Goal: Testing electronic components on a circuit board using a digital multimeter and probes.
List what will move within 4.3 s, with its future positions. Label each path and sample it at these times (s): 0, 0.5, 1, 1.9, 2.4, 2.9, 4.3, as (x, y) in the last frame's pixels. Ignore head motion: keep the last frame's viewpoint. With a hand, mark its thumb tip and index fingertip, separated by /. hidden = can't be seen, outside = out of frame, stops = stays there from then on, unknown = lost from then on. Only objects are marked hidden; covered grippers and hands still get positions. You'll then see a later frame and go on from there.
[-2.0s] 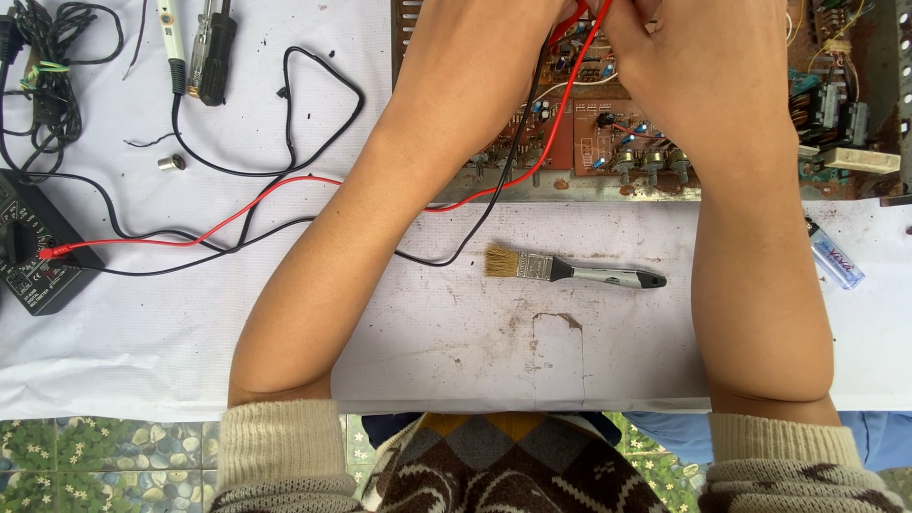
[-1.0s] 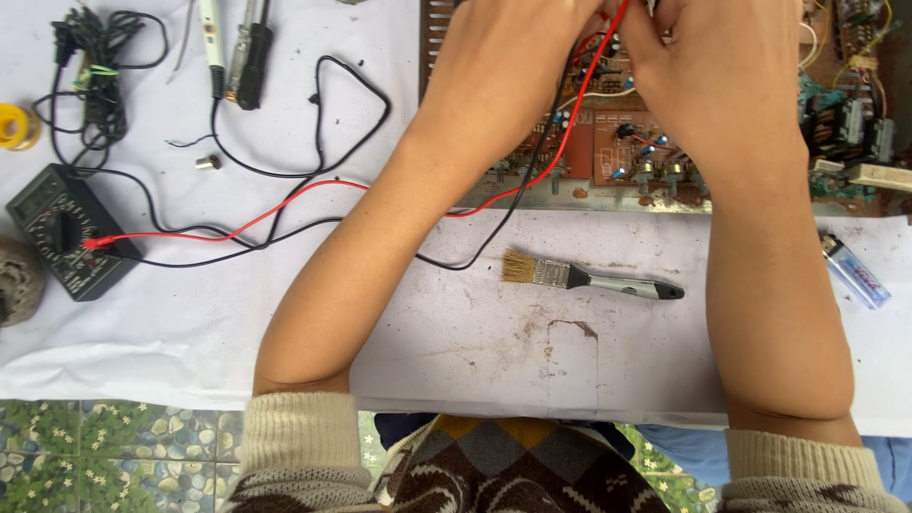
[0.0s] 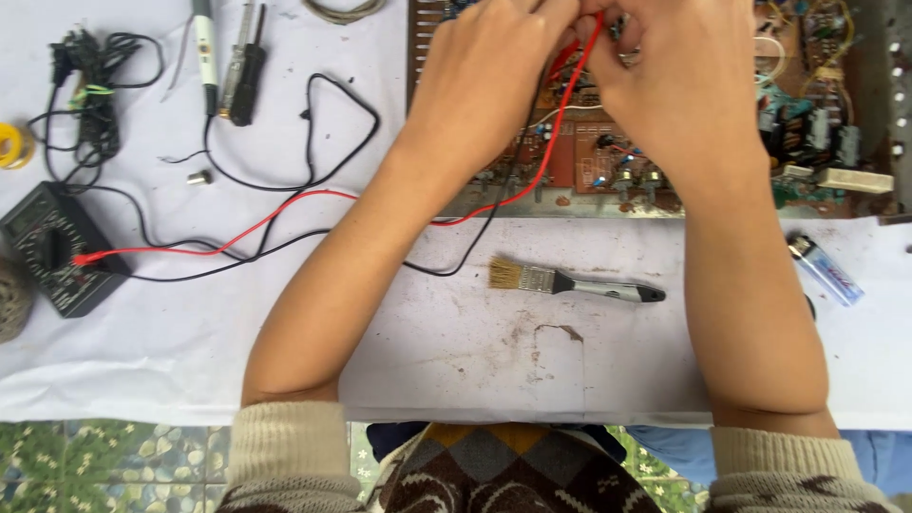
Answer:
red multimeter probe: (566, 53) (562, 51) (623, 37) (610, 91) hidden hidden (486, 108)
right hand: (602, 31)/(598, 29) (606, 30)/(641, 66) (633, 90)/(664, 76) (629, 117)/(656, 116) unknown

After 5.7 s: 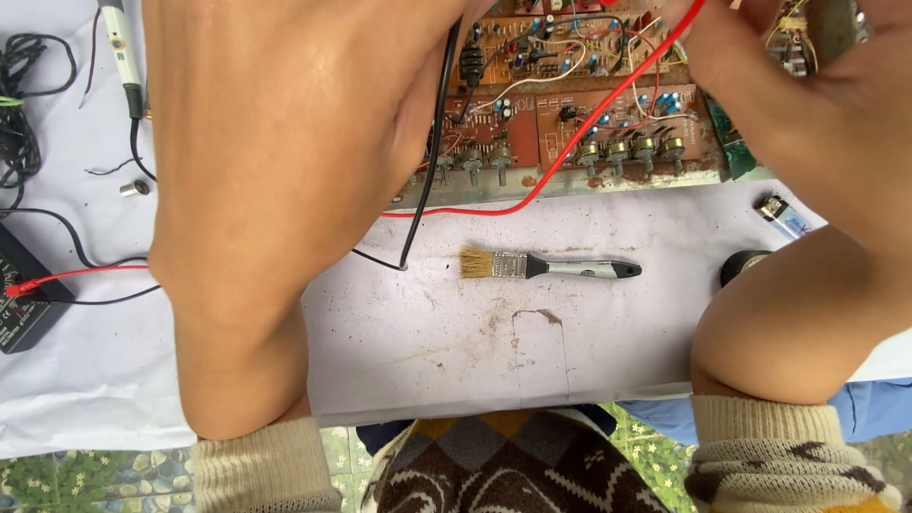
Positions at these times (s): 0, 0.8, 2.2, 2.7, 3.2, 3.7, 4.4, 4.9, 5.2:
red multimeter probe: (610, 3) (636, 29) hidden outside outside (424, 77) (526, 111) (531, 29) outside
right hand: (677, 6)/(699, 43) outside (676, 10)/outside outside outside outside outside outside outside

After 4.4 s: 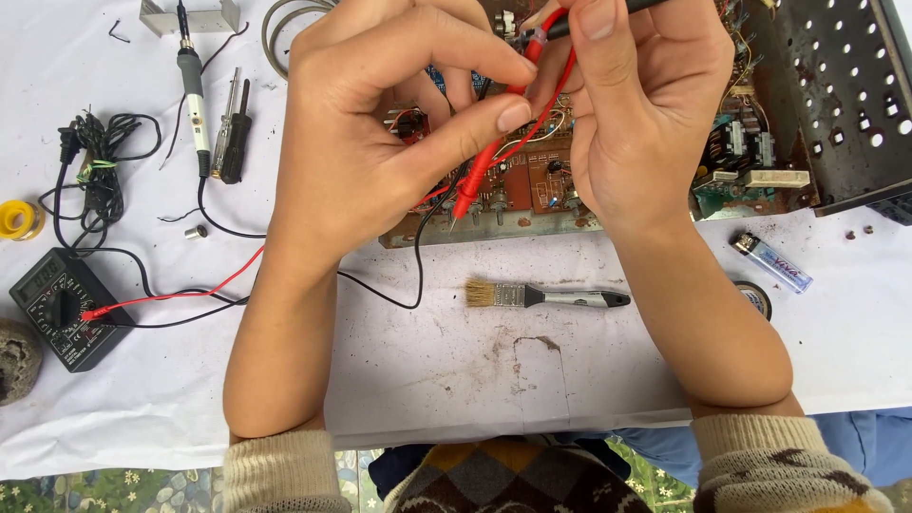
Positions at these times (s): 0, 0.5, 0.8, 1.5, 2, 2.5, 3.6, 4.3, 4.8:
red multimeter probe: (492, 140) (497, 95) (473, 50) (399, 19) (386, 39) (365, 34) (381, 18) (421, 10) (444, 14)
black multimeter probe: (634, 4) (618, 21) (631, 42) (608, 45) (608, 44) (613, 29) (581, 32) (593, 17) (541, 2)
left hand: (533, 91)/(525, 76) (519, 111)/(486, 94) (474, 67)/(502, 41) outside/(405, 46) outside/(393, 53) outside/(362, 40) (358, 27)/(372, 44) (429, 21)/(397, 14) (449, 31)/(440, 25)
right hand: outside (560, 20)/(527, 28) (562, 21)/(532, 9) (590, 29)/(515, 8) (596, 18)/(518, 21) outside/(548, 39) (583, 6)/(501, 49) (528, 28)/(504, 12) (535, 2)/outside

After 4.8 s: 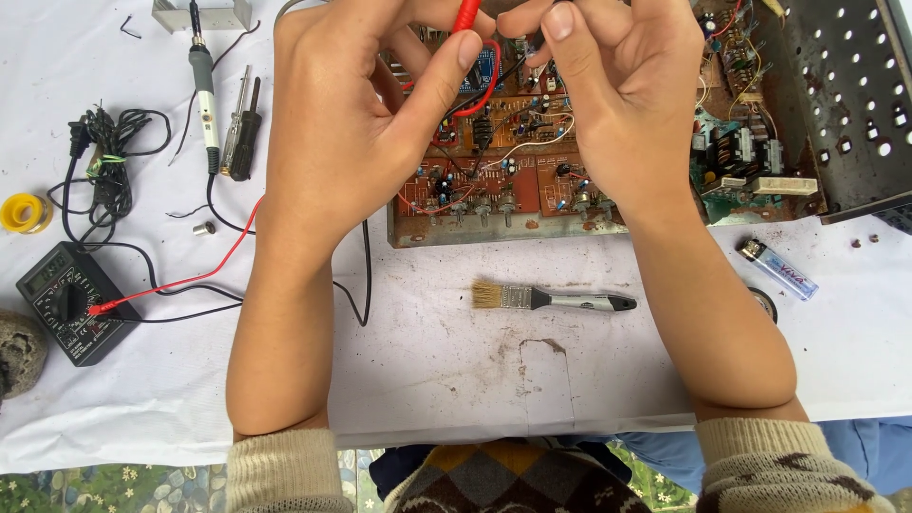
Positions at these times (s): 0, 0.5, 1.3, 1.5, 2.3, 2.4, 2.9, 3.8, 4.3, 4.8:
red multimeter probe: (466, 14) (415, 45) (421, 138) (408, 136) (397, 149) (405, 149) (414, 18) (636, 11) (592, 38) (555, 61)
black multimeter probe: (560, 4) (555, 21) (615, 15) (628, 7) (576, 8) (570, 8) (542, 8) (572, 37) (566, 29) (567, 24)
left hand: (470, 31)/(462, 26) outside/(397, 56) (458, 66)/(433, 126) (444, 47)/(381, 109) (380, 71)/(474, 1) (375, 103)/(472, 22) outside/(426, 13) (489, 70)/(478, 113) (504, 60)/(477, 71) (507, 50)/(509, 49)
right hand: (555, 4)/outside outside (572, 24)/outside (567, 13)/outside outside outside (564, 4)/outside (525, 67)/(502, 48) (585, 11)/(547, 30) (578, 13)/(549, 23)

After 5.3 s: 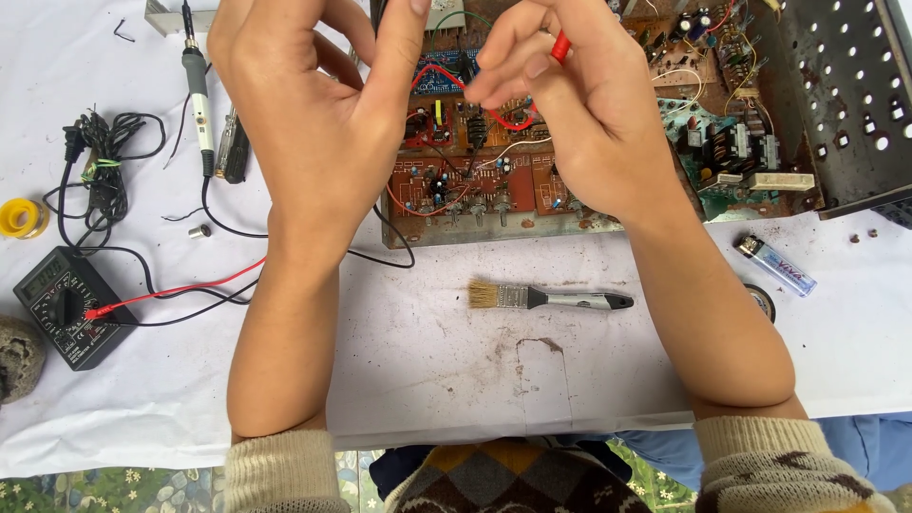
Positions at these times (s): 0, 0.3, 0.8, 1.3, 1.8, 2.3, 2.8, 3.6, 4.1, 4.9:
red multimeter probe: (561, 46) (575, 33) (588, 27) (561, 15) (525, 20) (481, 27) (507, 31) (500, 40) stops
black multimeter probe: (379, 11) (342, 13) (373, 19) (452, 18) (524, 18) (567, 20) (577, 44) (558, 51) stops
left hand: outside/(360, 56) outside/(322, 46) outside/(351, 64) outside/(425, 40) (492, 41)/(477, 69) (513, 78)/(489, 107) (514, 110)/(494, 106) (511, 121)/(487, 89) (511, 124)/(485, 92) (512, 131)/(489, 80)
right hand: (527, 46)/(488, 47) (537, 52)/(520, 8) (547, 31)/outside (559, 23)/outside (546, 18)/outside (553, 44)/(495, 7) (529, 69)/(468, 36) (513, 73)/(450, 61) (506, 74)/(449, 64) (507, 78)/(450, 67)

